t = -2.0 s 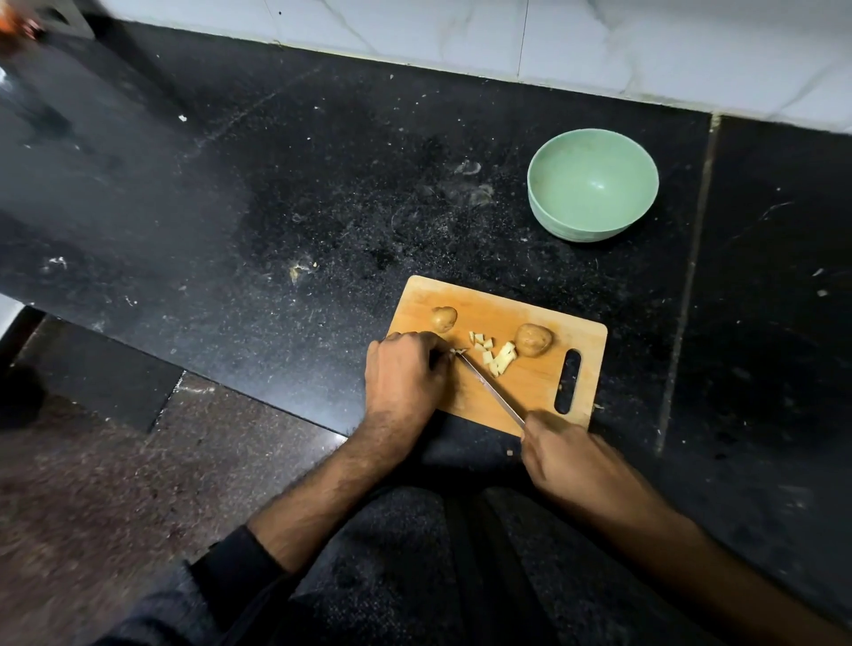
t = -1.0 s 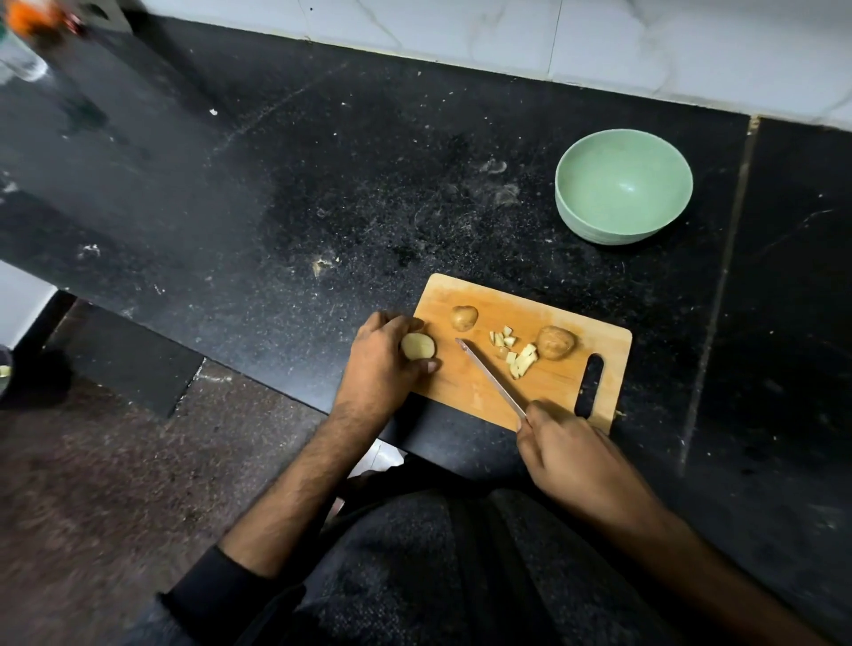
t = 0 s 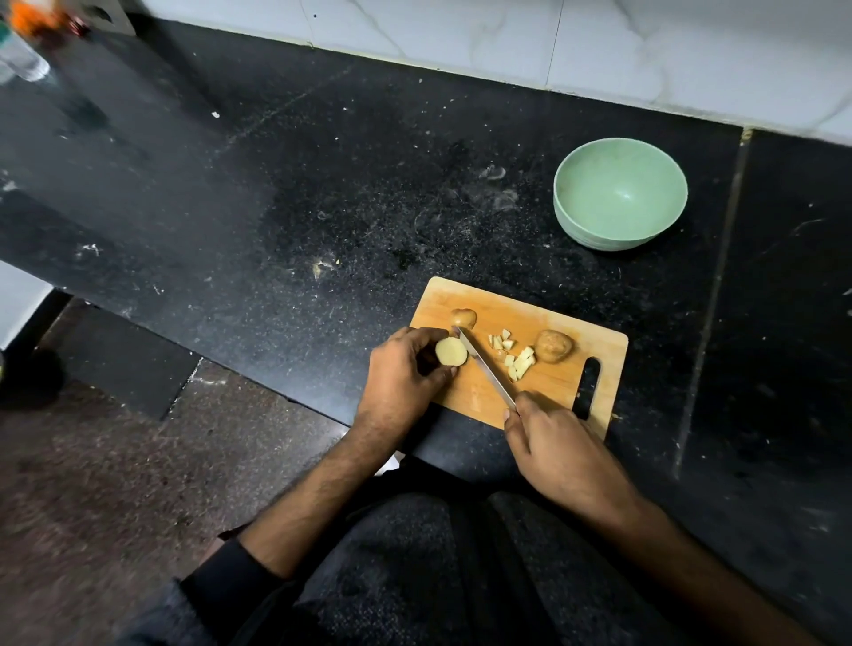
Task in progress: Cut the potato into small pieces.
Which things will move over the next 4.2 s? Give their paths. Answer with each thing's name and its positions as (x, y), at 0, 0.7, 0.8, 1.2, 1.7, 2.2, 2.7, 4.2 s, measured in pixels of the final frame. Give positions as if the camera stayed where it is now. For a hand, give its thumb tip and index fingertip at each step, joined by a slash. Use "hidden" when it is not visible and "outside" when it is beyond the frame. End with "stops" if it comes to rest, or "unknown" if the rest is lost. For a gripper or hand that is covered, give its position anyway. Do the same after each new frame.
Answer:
left hand: (453, 370)/(449, 335) (464, 352)/(447, 334) (464, 352)/(445, 339) (460, 350)/(452, 331) (465, 360)/(454, 339) (462, 354)/(454, 341) (459, 353)/(444, 349) (442, 352)/(447, 356)

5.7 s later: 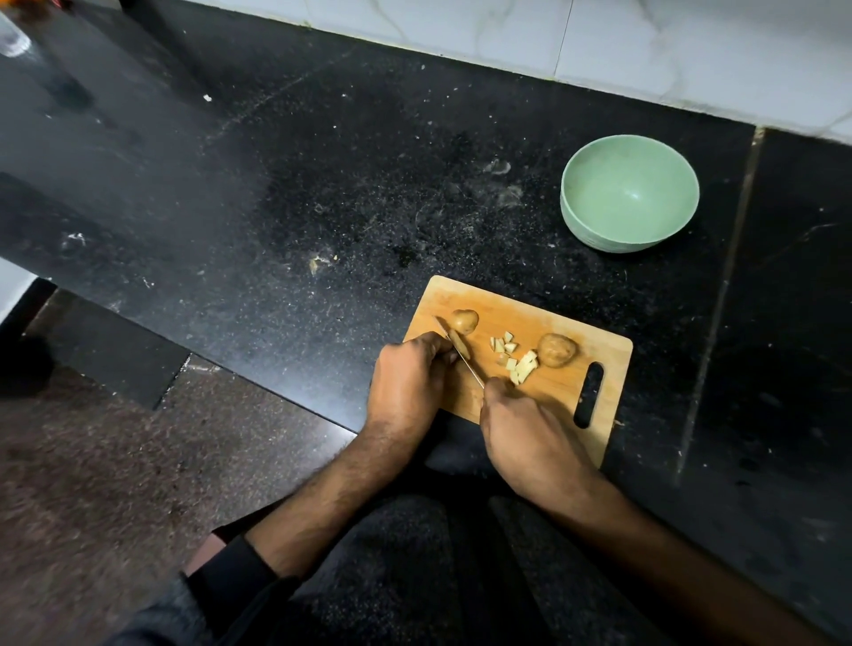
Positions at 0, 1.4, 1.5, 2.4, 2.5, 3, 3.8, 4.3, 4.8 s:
kitchen knife: (471, 369) (485, 381) (489, 382) (480, 374) (480, 375) (508, 407) (546, 399) (533, 396) (523, 388)
cut potato piece: (457, 345) (472, 350) (476, 348) (473, 350) (473, 351) (477, 361) (487, 355) (476, 362) (470, 371)
left hand: (443, 353)/(454, 349) (463, 362)/(460, 349) (466, 360)/(464, 347) (465, 363)/(458, 352) (463, 363)/(457, 350) (443, 351)/(446, 346) (491, 374)/(490, 334) (487, 375)/(471, 339) (473, 386)/(465, 353)
right hand: (491, 399)/(489, 392) (500, 416)/(498, 409) (510, 422)/(505, 403) (491, 406)/(494, 410) (485, 407)/(491, 409) (531, 443)/(529, 439) (564, 436)/(561, 445) (544, 428)/(550, 446) (534, 416)/(542, 430)

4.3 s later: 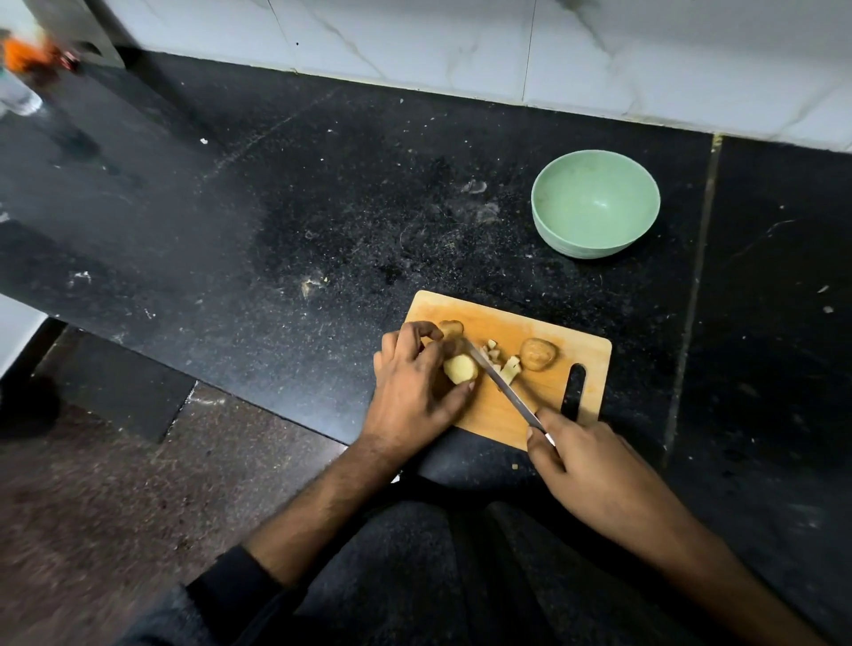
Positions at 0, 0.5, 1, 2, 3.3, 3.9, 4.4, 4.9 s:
kitchen knife: (514, 397) (506, 391) (496, 412) (470, 394) (486, 412) (453, 398) (457, 404) (498, 414)
cut potato piece: (461, 369) (457, 379) (445, 386) (433, 377) stops
left hand: (472, 381)/(455, 348) (461, 393)/(451, 362) (454, 401)/(439, 370) (442, 384)/(428, 368) (434, 384)/(423, 373) (429, 386)/(418, 380) (425, 385)/(419, 380) (434, 396)/(430, 361)
right hand: (525, 427)/(532, 444) (516, 417)/(527, 430) (509, 433)/(515, 441) (488, 419)/(496, 427) (512, 436)/(520, 440) (471, 421)/(477, 426) (482, 428)/(486, 432) (514, 445)/(529, 458)

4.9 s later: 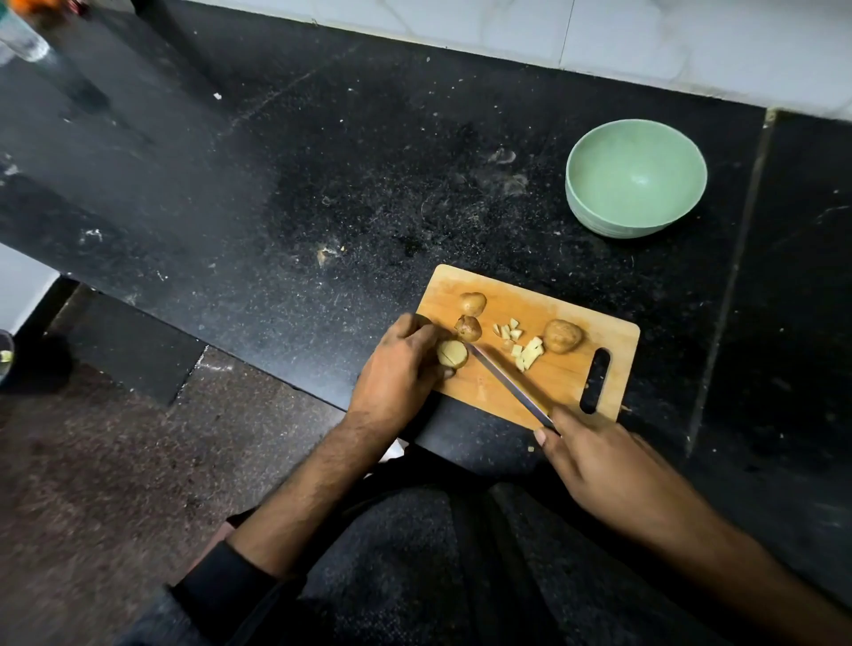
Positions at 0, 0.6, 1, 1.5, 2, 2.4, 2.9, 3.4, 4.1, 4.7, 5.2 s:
kitchen knife: (519, 396) (506, 394) (513, 398) (508, 395) (487, 378) (488, 370) (483, 379) (485, 378) (485, 378) (485, 379) (500, 393)
left hand: (451, 373)/(448, 337) (455, 365)/(454, 340) (470, 361)/(461, 343) (458, 356)/(437, 344) (456, 362)/(435, 345) (460, 367)/(433, 347) (451, 359)/(440, 347) stops
right hand: (534, 428)/(549, 442) (515, 419)/(526, 427) (523, 426)/(533, 434) (515, 422)/(526, 427) (499, 404)/(506, 407) (502, 401)/(505, 399) (496, 401)/(504, 407) (499, 402)/(506, 404) (498, 404)/(505, 404) (497, 406)/(505, 405) (518, 429)/(528, 437)

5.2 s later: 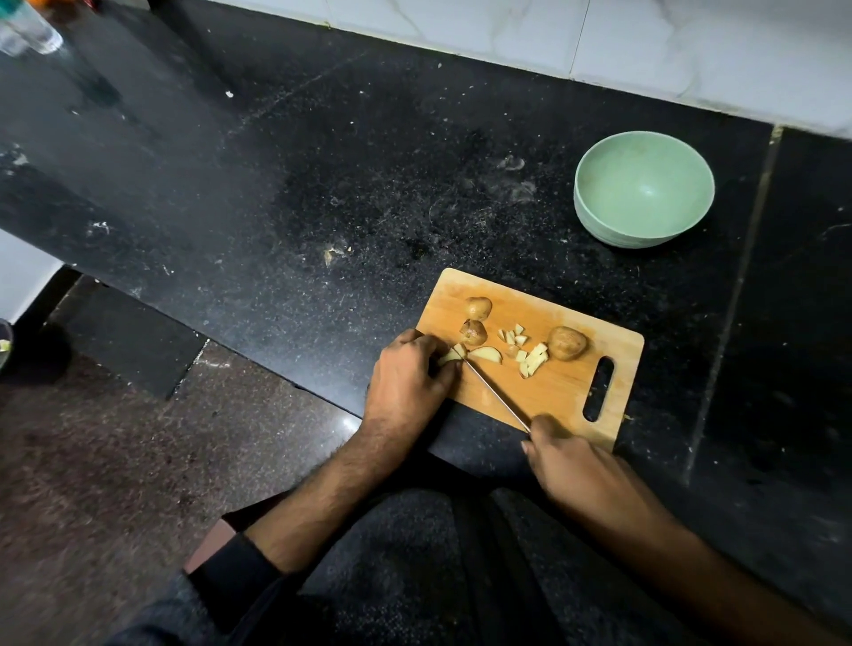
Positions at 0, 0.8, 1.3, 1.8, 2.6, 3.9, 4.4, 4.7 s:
kitchen knife: (503, 398) (474, 379) (506, 409) (472, 393) (526, 378) (558, 379) (554, 367) (543, 369)
cut potato piece: (451, 354) (449, 357) (447, 359) (449, 357) (447, 358) (523, 384) (513, 373) (513, 373)
left hand: (454, 361)/(445, 353) (446, 367)/(439, 362) (447, 374)/(437, 358) (437, 368)/(434, 363) (478, 379)/(454, 340) (519, 384)/(527, 366) (472, 358)/(487, 337) (486, 354)/(483, 336)
right hand: (521, 434)/(531, 443) (493, 399)/(501, 408) (533, 435)/(544, 446) (493, 410)/(507, 424) (544, 408)/(555, 421) (563, 401)/(571, 410) (563, 392)/(571, 399) (552, 391)/(562, 400)

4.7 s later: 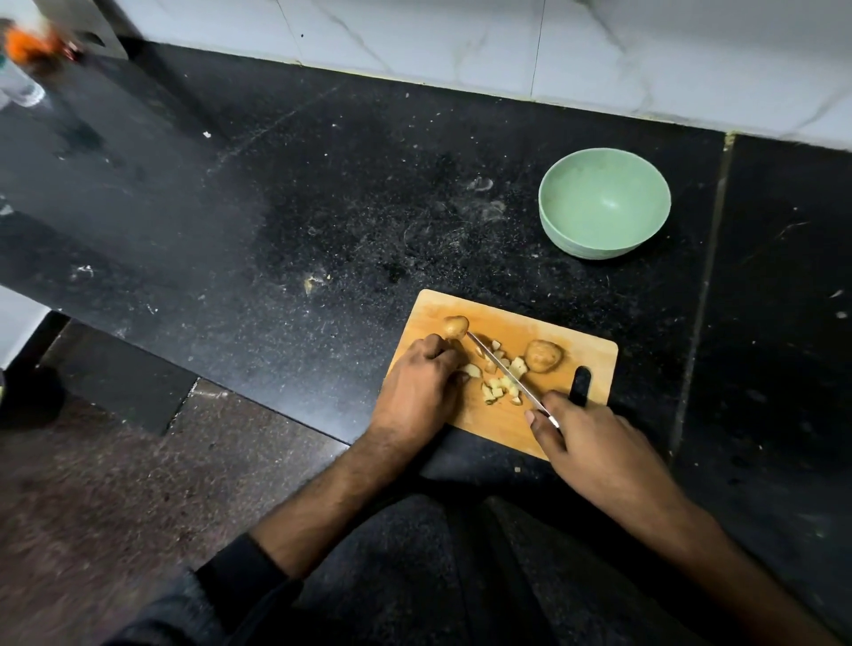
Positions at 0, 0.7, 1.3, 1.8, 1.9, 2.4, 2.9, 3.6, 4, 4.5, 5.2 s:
kitchen knife: (519, 384) (472, 400) (487, 414) (448, 395) (452, 400) (493, 379) (518, 380) (481, 386) (482, 390) (477, 394) (470, 395)
potato end piece with skin: (453, 346) (453, 346) (453, 346) (453, 346) (453, 346) (453, 346) (462, 358) (432, 360) (436, 369) stops
thin potato strip: (470, 370) (426, 374) (429, 375) (430, 373) (432, 373) (434, 375) (486, 371) stops
left hand: (465, 372)/(462, 354) (424, 380)/(418, 378) (436, 381)/(419, 376) (411, 385)/(408, 397) (414, 383)/(408, 396) (432, 387)/(439, 366) (484, 365)/(475, 356) (437, 368)/(420, 360) (447, 394)/(433, 370) (451, 385)/(433, 358) (441, 383)/(434, 373)
right hand: (528, 405)/(540, 413) (488, 419)/(500, 429) (511, 438)/(522, 448) (462, 415)/(475, 425) (470, 420)/(482, 429) (513, 411)/(528, 436) (528, 402)/(539, 422) (494, 408)/(503, 422) (494, 409)/(503, 419) (491, 415)/(500, 429) (488, 420)/(493, 427)

